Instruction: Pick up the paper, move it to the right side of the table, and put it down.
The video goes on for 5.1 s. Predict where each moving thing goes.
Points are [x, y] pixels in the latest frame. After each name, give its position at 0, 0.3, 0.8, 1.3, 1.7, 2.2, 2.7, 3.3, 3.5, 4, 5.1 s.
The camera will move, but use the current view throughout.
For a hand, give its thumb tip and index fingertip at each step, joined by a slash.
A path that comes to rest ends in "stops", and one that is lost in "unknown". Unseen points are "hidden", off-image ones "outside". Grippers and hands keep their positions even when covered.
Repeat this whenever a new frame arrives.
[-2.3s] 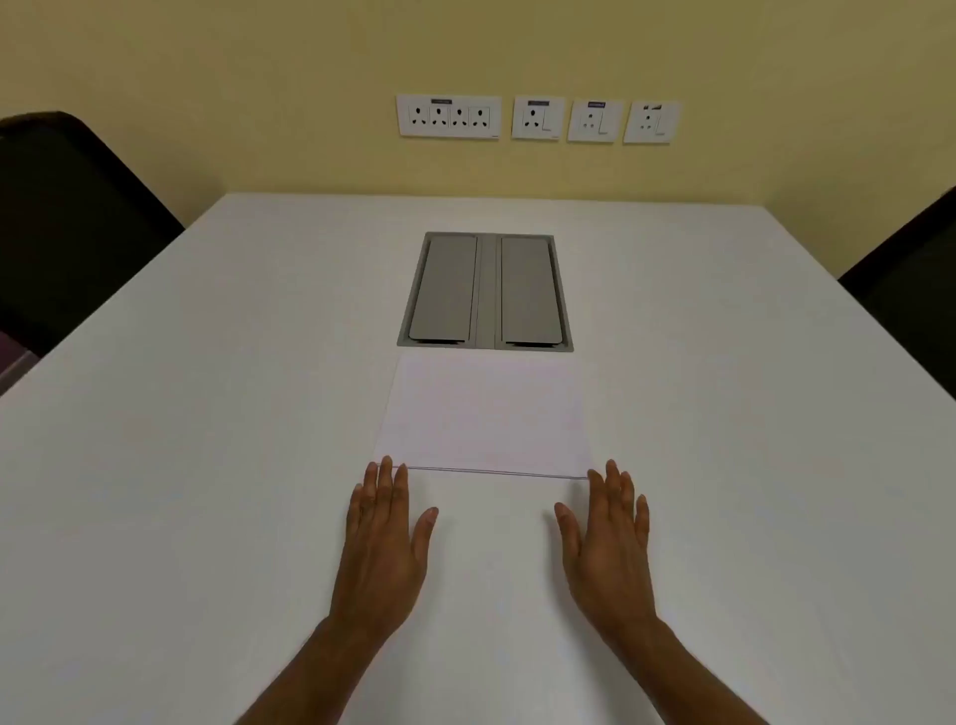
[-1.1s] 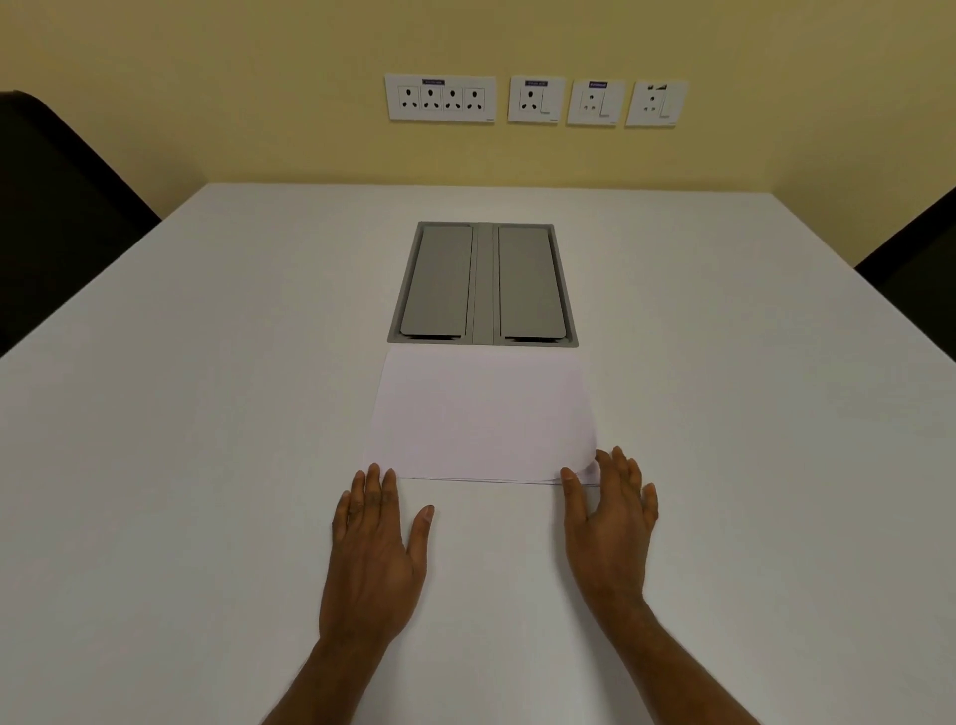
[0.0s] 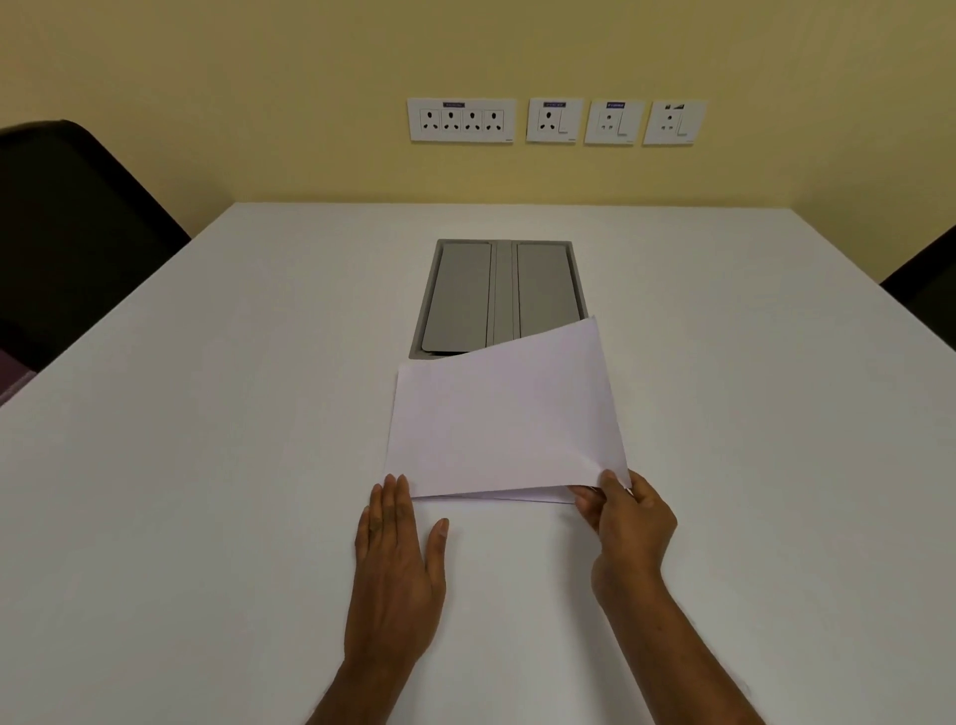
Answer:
white paper sheet: [508, 416] [517, 422] [617, 468] hidden hidden hidden hidden hidden hidden hidden hidden
left hand: [437, 528]/[397, 479] [393, 503]/[353, 471] [377, 567]/[364, 513] unknown
right hand: [604, 478]/[601, 468] [632, 496]/[633, 483] [833, 592]/[813, 575] unknown

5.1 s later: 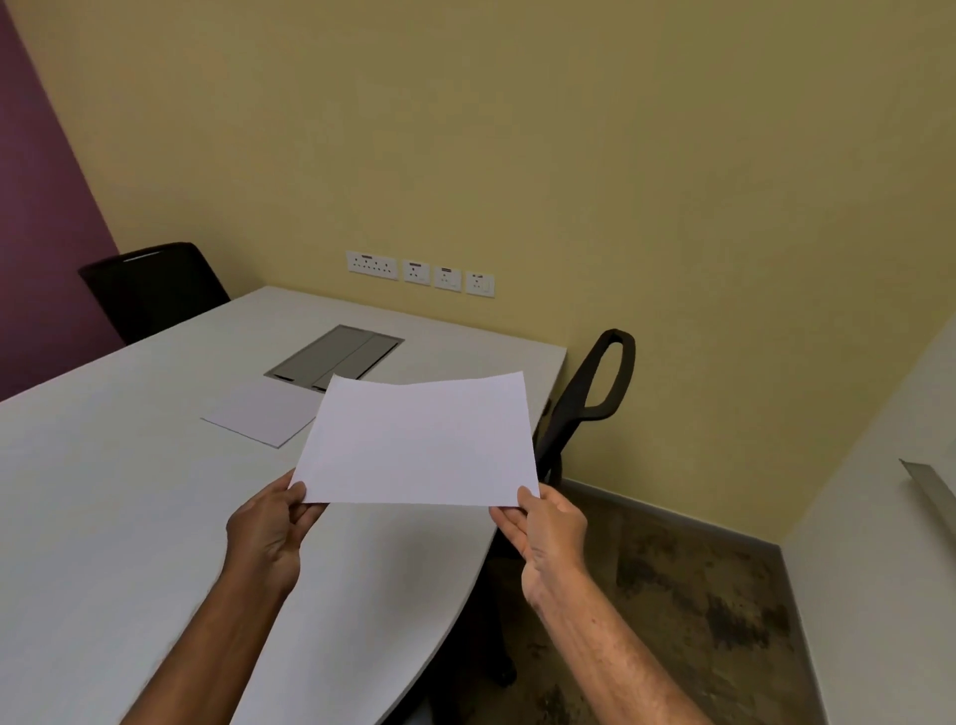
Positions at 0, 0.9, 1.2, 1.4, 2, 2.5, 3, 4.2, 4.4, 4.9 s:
white paper sheet: [423, 441] [438, 407] [449, 413] [459, 422] [470, 433] [472, 434] [481, 428] stops
left hand: [304, 491]/[305, 475] [364, 418]/[359, 411] [384, 413]/[382, 406] [399, 416]/[398, 410] [415, 428]/[413, 422] [419, 437]/[427, 426] [438, 404]/[432, 398] [314, 403]/[283, 356] [178, 452]/[142, 395] outside
right hand: [519, 492]/[520, 481] [494, 437]/[492, 431] [489, 443]/[497, 445] [494, 451]/[501, 453] [504, 461]/[503, 459] [504, 460]/[519, 461] [474, 423]/[485, 416] [371, 390]/[395, 348] [256, 432]/[295, 380] outside

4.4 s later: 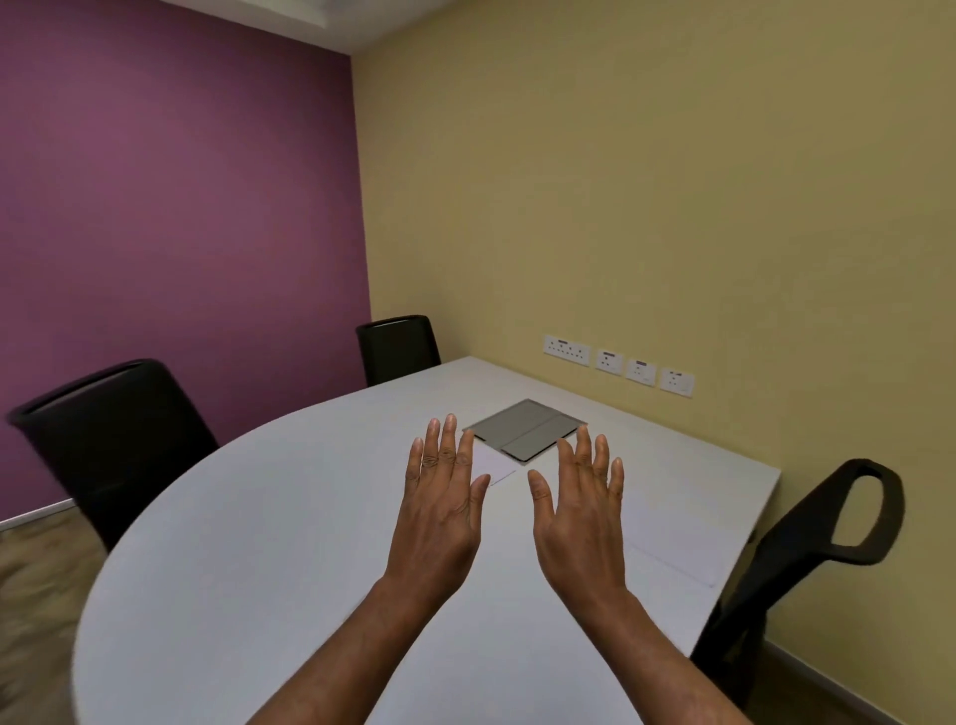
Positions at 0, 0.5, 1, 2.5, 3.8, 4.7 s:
left hand: [481, 475]/[464, 426] [231, 487]/[223, 428] [124, 489]/[118, 434] [252, 394]/[266, 371] [362, 427]/[374, 418] [400, 463]/[405, 452]
right hand: [539, 474]/[565, 439] [276, 503]/[331, 458] [162, 505]/[231, 456] [270, 411]/[299, 395] [386, 446]/[408, 441] [439, 490]/[463, 499]

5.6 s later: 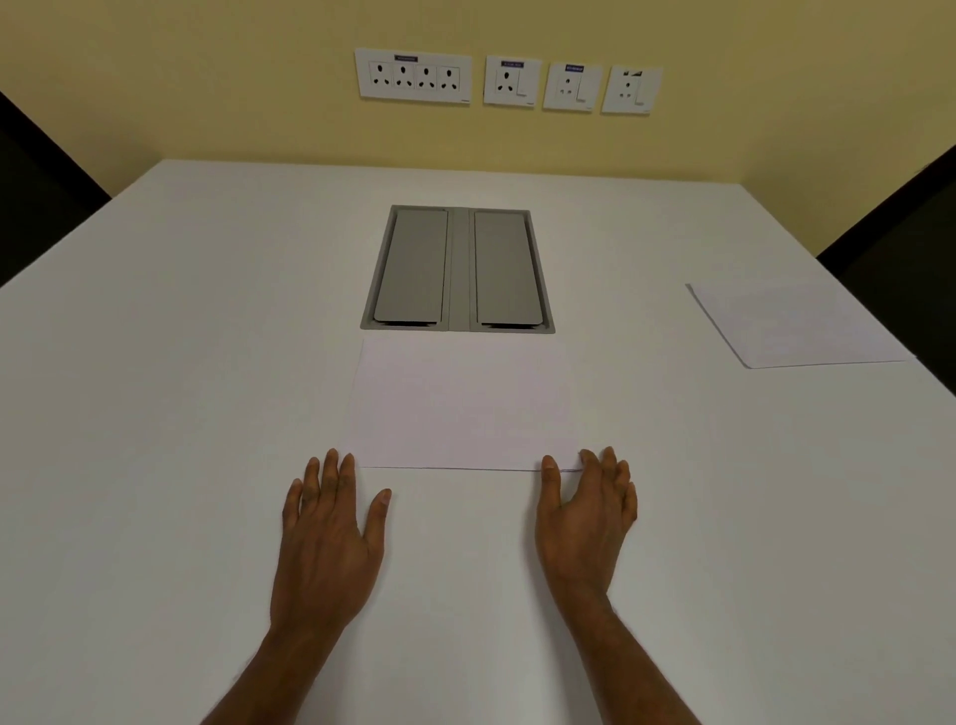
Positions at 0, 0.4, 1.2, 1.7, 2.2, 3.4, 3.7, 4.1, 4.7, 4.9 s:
left hand: [380, 496]/[342, 456] [379, 496]/[341, 457] [379, 495]/[346, 457] [356, 488]/[338, 451] [300, 460]/[284, 439] outside outside outside outside outside
right hand: [553, 463]/[585, 456] [552, 458]/[576, 449] [569, 444]/[558, 436] [572, 478]/[580, 467] [588, 514]/[594, 501] unknown

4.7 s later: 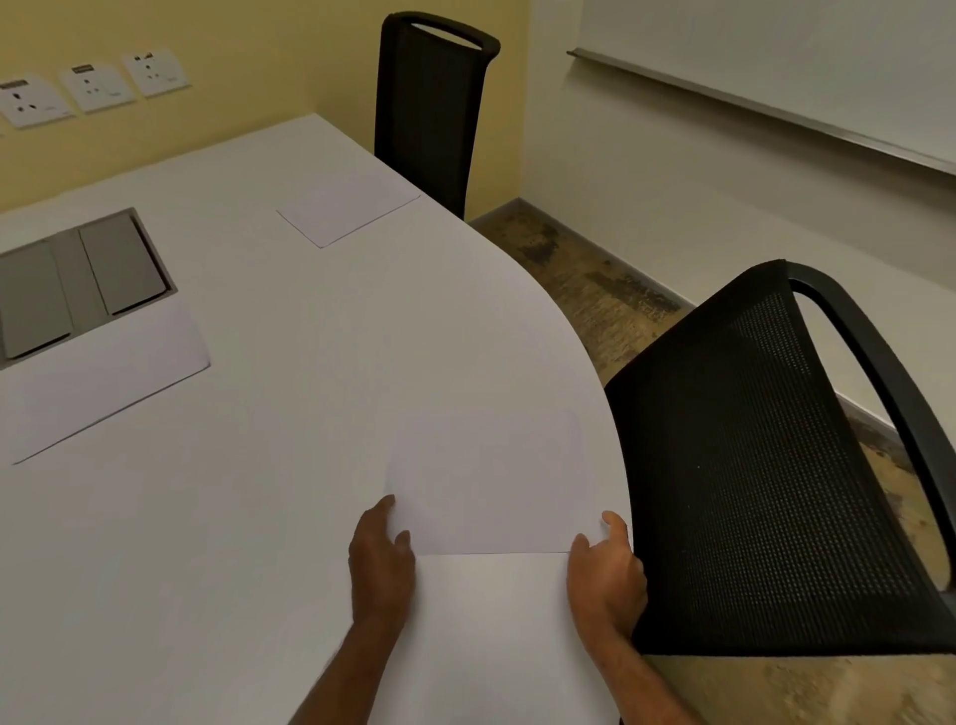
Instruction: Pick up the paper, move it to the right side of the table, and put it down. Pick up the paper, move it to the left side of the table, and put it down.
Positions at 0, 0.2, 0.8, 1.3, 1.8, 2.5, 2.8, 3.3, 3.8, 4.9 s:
left hand: [401, 539]/[391, 501] [397, 536]/[393, 497] [424, 531]/[409, 490] [389, 521]/[361, 476] [123, 514]/[78, 459] outside outside outside [33, 455]/[3, 451] [72, 443]/[32, 445]
right hand: [580, 539]/[609, 516] [584, 541]/[601, 518] [586, 562]/[568, 524] [527, 525]/[538, 493] [311, 479]/[338, 426] outside/[28, 386] outside/[28, 384] [113, 395]/[133, 359] [188, 387]/[203, 361] [178, 365]/[203, 347]

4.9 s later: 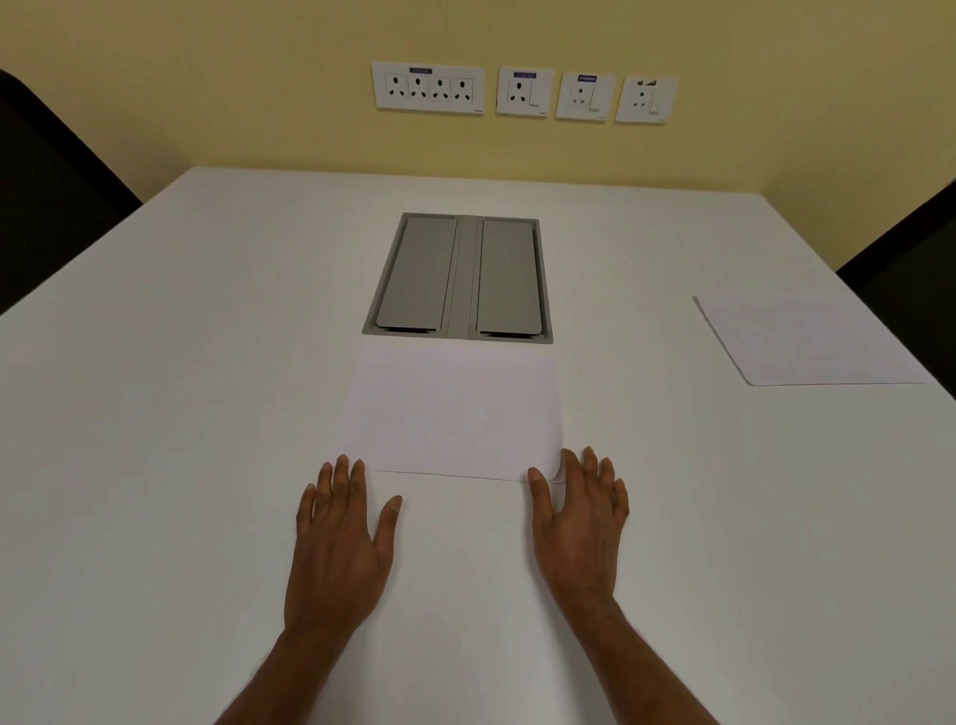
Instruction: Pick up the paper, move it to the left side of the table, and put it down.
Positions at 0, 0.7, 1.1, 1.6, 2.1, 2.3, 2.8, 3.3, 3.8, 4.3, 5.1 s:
white paper sheet: [454, 407] [451, 398] [441, 394] [341, 466] outside outside hidden outside outside outside outside
left hand: [390, 503]/[351, 461] [379, 498]/[343, 455] [265, 486]/[252, 473] [95, 629]/[81, 575] unknown
right hand: [540, 473]/[568, 454] [554, 441]/[545, 424] [550, 470]/[554, 457] [503, 578]/[511, 542] outside outside unknown

